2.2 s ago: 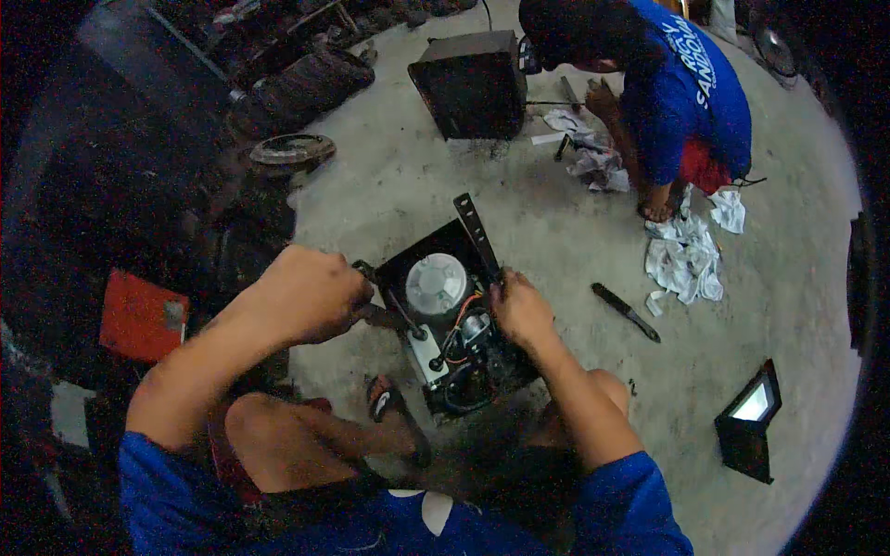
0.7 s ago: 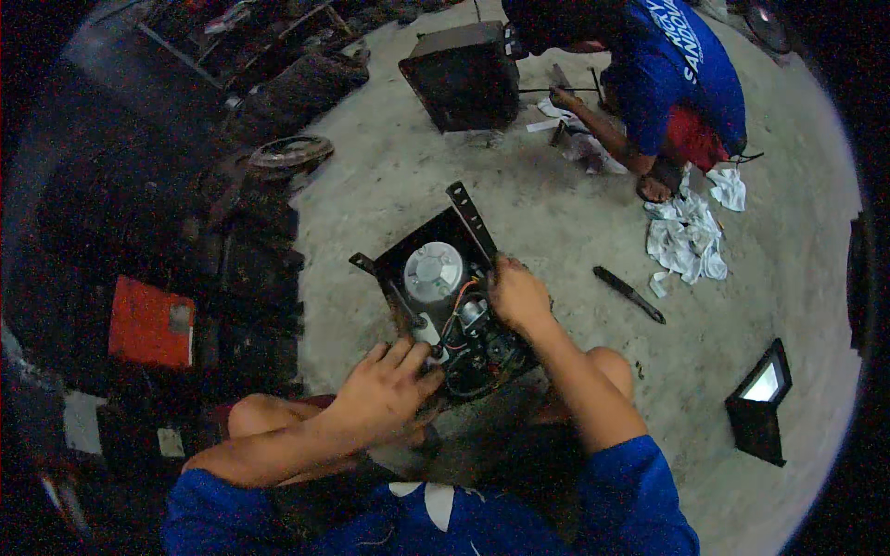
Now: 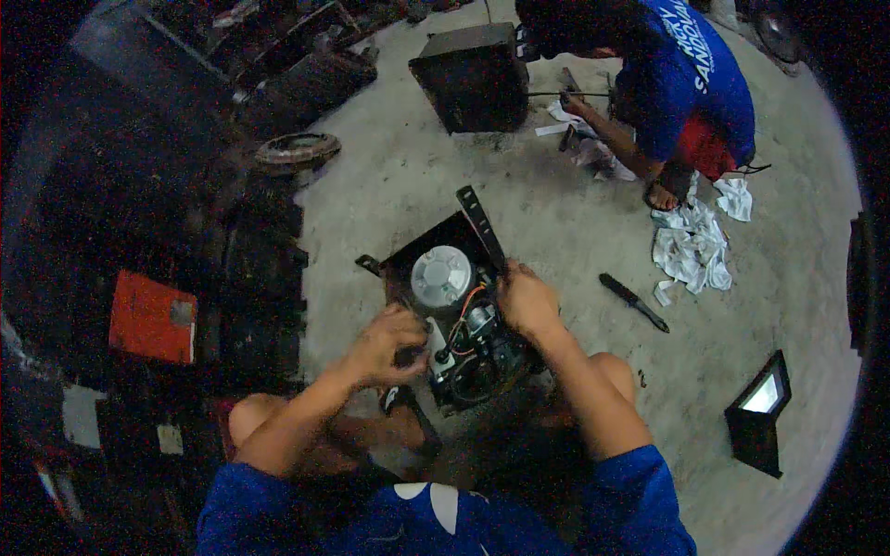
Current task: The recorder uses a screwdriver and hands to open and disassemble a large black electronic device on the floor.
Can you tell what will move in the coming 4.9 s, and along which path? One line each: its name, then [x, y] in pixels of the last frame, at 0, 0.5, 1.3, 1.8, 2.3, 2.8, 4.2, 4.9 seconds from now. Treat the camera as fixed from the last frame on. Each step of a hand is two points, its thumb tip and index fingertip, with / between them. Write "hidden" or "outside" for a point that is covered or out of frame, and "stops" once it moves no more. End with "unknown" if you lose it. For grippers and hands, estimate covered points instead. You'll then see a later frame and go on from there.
long flat rusty metal blade tool: [398, 309] [386, 263] [385, 266] [407, 347] [438, 379] [442, 373] [469, 289] [484, 281]
left hand: [418, 356]/[416, 341] [376, 232]/[375, 246] [383, 234]/[381, 248] [370, 371]/[369, 373] [471, 467]/[459, 445] [486, 439]/[478, 414] [518, 236]/[504, 217] [523, 236]/[512, 210]
right hand: [505, 278]/[512, 265] [507, 283]/[516, 267] [507, 281]/[516, 262] [503, 278]/[512, 259] [510, 278]/[518, 260] [509, 279]/[517, 256] [519, 274]/[525, 254] [618, 293]/[622, 292]

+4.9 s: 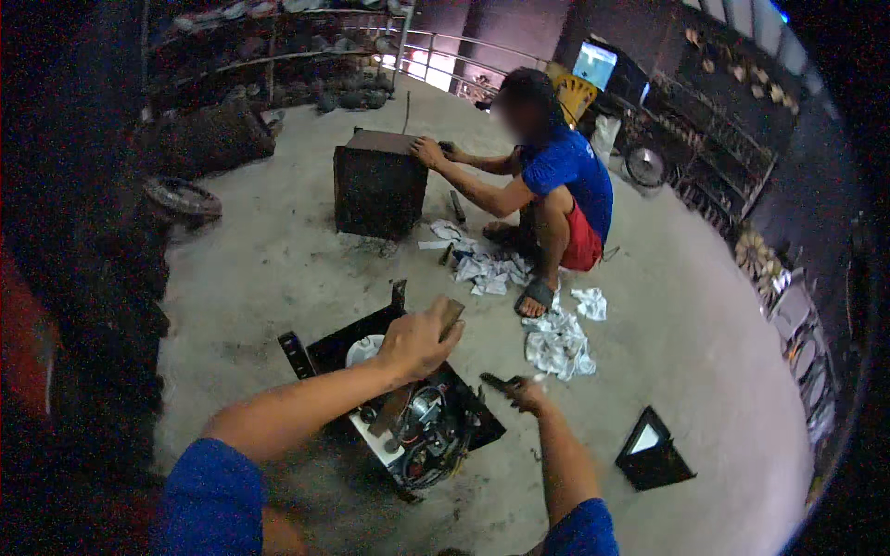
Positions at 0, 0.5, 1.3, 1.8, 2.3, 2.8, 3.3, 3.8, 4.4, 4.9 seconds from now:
long flat rusty metal blade tool: [414, 373] [418, 358] [420, 363] [414, 382] [422, 377] [413, 385] [417, 358] [415, 367] [412, 386] [410, 390]
left hand: [461, 329]/[444, 306] [460, 312]/[437, 285] [463, 334]/[462, 295] [460, 345]/[464, 315] [470, 341]/[469, 312] [460, 342]/[457, 313] [489, 303]/[481, 253] [477, 314]/[470, 278] [481, 342]/[477, 318] [468, 329]/[462, 308]
right hand: [505, 388]/[507, 388] [511, 397]/[513, 393] [523, 401]/[525, 397] [516, 399]/[521, 396] [516, 399]/[522, 397] [512, 403]/[515, 398] [520, 405]/[523, 401] stops

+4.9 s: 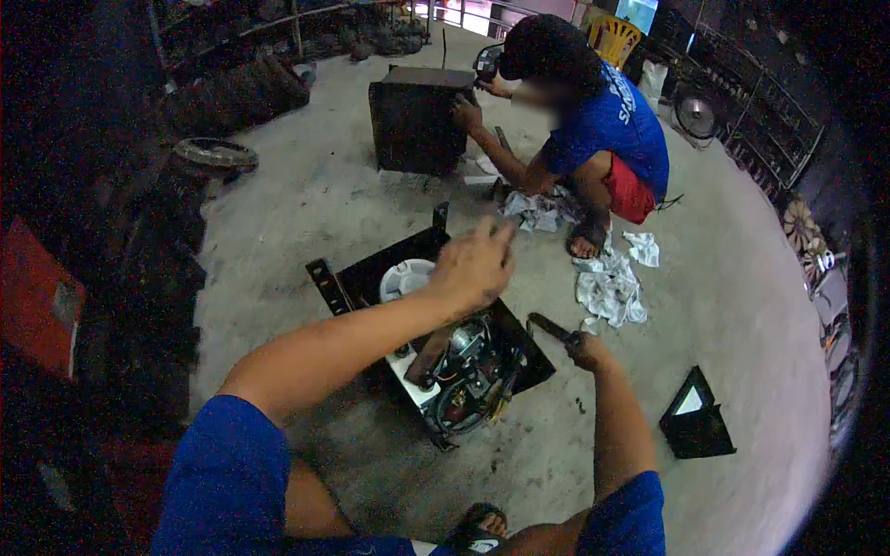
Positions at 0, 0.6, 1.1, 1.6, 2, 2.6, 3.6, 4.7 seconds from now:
long flat rusty metal blade tool: [448, 322] [477, 328] [473, 331] [441, 399] [451, 402] [489, 391] [431, 400] [696, 422]
left hand: [509, 256]/[503, 234] [534, 311]/[549, 287] [545, 328]/[557, 294] [494, 472]/[502, 462] [505, 474]/[508, 459] [501, 398]/[546, 329] [405, 247]/[393, 235] [388, 273]/[384, 250]
right hand: [566, 348]/[570, 345] [556, 337]/[561, 336] [555, 340]/[557, 338] [567, 343]/[569, 340] [640, 306]/[639, 305] [517, 432]/[521, 391] [487, 481]/[457, 426] [682, 478]/[682, 477]

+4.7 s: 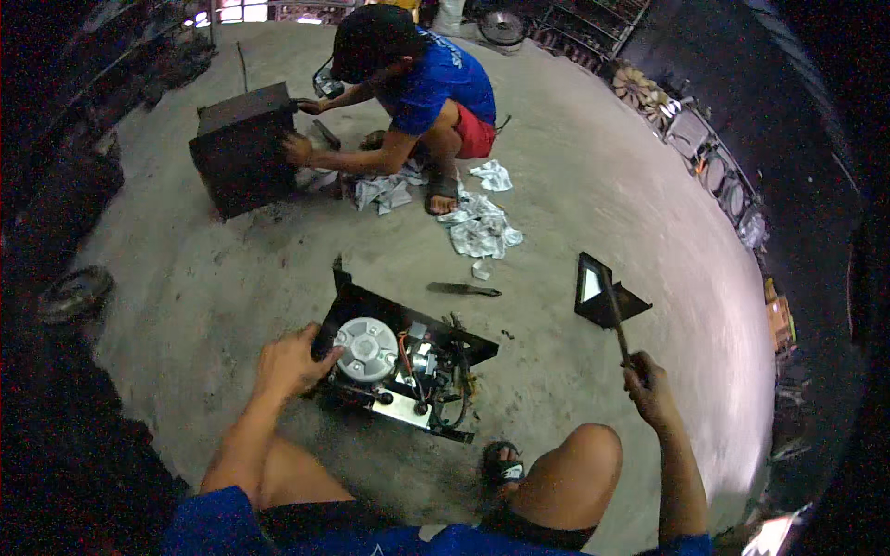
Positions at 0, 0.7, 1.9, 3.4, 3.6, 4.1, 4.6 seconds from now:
black open metal housing with silver motor and wiring: [400, 364] [376, 379] [396, 359] [397, 365] [425, 368] [405, 365] [423, 368]
long flat rusty metal blade tool: [619, 331] [484, 344] [508, 381] [503, 394] [504, 400] [486, 401] [476, 400]
left hand: [338, 347]/[316, 326] [305, 346]/[293, 347] [325, 330]/[311, 336] [325, 329]/[311, 325] [412, 370]/[398, 354] [455, 401]/[463, 367] [451, 384]/[459, 366]
right hand: [628, 371]/[627, 368] [493, 366]/[495, 350] [549, 406]/[531, 381] [528, 424]/[526, 403] [524, 428]/[524, 406] [510, 431]/[512, 412] [499, 429]/[498, 409]

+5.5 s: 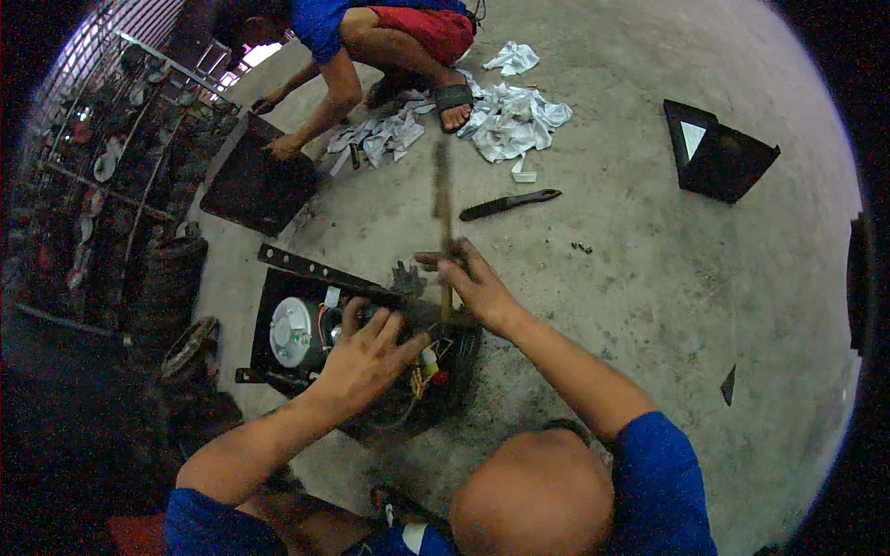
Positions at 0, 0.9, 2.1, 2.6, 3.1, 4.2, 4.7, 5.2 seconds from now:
long flat rusty metal blade tool: [445, 229] [450, 203] [539, 346] [511, 333] [496, 331] [502, 327] [482, 322] [486, 336]
left hand: [394, 355]/[422, 331] [319, 377]/[325, 343] [281, 308]/[283, 299] stops
right hand: [447, 262]/[453, 245] [457, 250]/[456, 242] [579, 379]/[562, 346] [537, 360]/[521, 327] [534, 362]/[518, 324] [547, 355]/[518, 335] [540, 345]/[497, 325] [535, 364]/[492, 338]

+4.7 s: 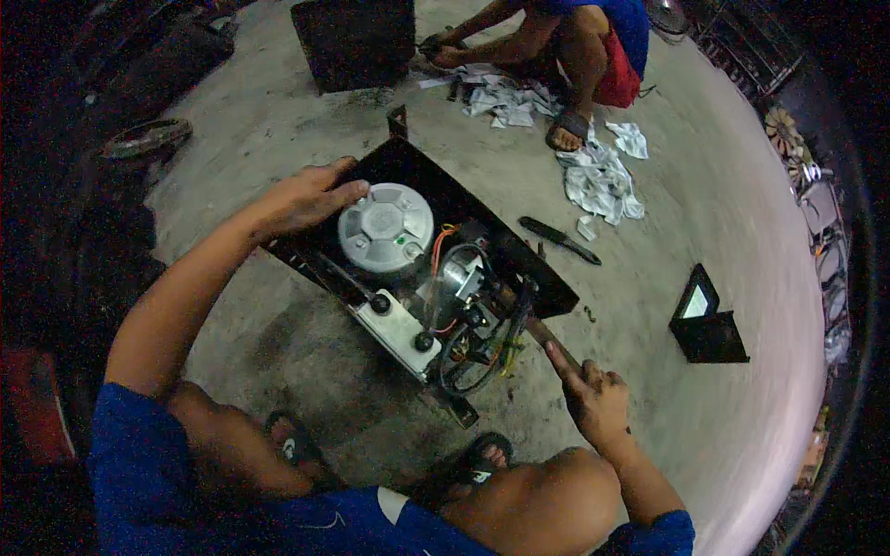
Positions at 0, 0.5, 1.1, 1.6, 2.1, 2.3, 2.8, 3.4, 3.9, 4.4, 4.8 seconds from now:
black open metal housing with silver motor and wiring: [428, 270] [423, 271] [415, 271] [403, 280] [390, 290] [391, 283] [384, 290] [374, 292] [380, 287] [388, 291] [396, 289]
long flat rusty metal blade tool: [542, 335] [539, 348] [552, 415] [530, 420] [491, 408] [505, 362] [477, 399] [474, 401] [450, 400] [457, 399] [453, 393]
left hand: [364, 187]/[346, 167] [366, 188]/[349, 165] [353, 188]/[344, 171] [325, 193]/[314, 193] [313, 191]/[302, 195] [323, 192]/[304, 194] [312, 199]/[297, 194] [310, 196]/[293, 194] [312, 193]/[294, 187] [318, 193]/[303, 195] [326, 191]/[309, 194]
right hand: [573, 380]/[562, 348] [560, 391]/[550, 355] [551, 445]/[558, 420] [531, 427]/[533, 403] [511, 450]/[513, 428] [525, 409]/[522, 379] [503, 441]/[500, 412] [506, 429]/[492, 408] [472, 432]/[455, 404] [476, 425]/[470, 416] [472, 419]/[453, 394]

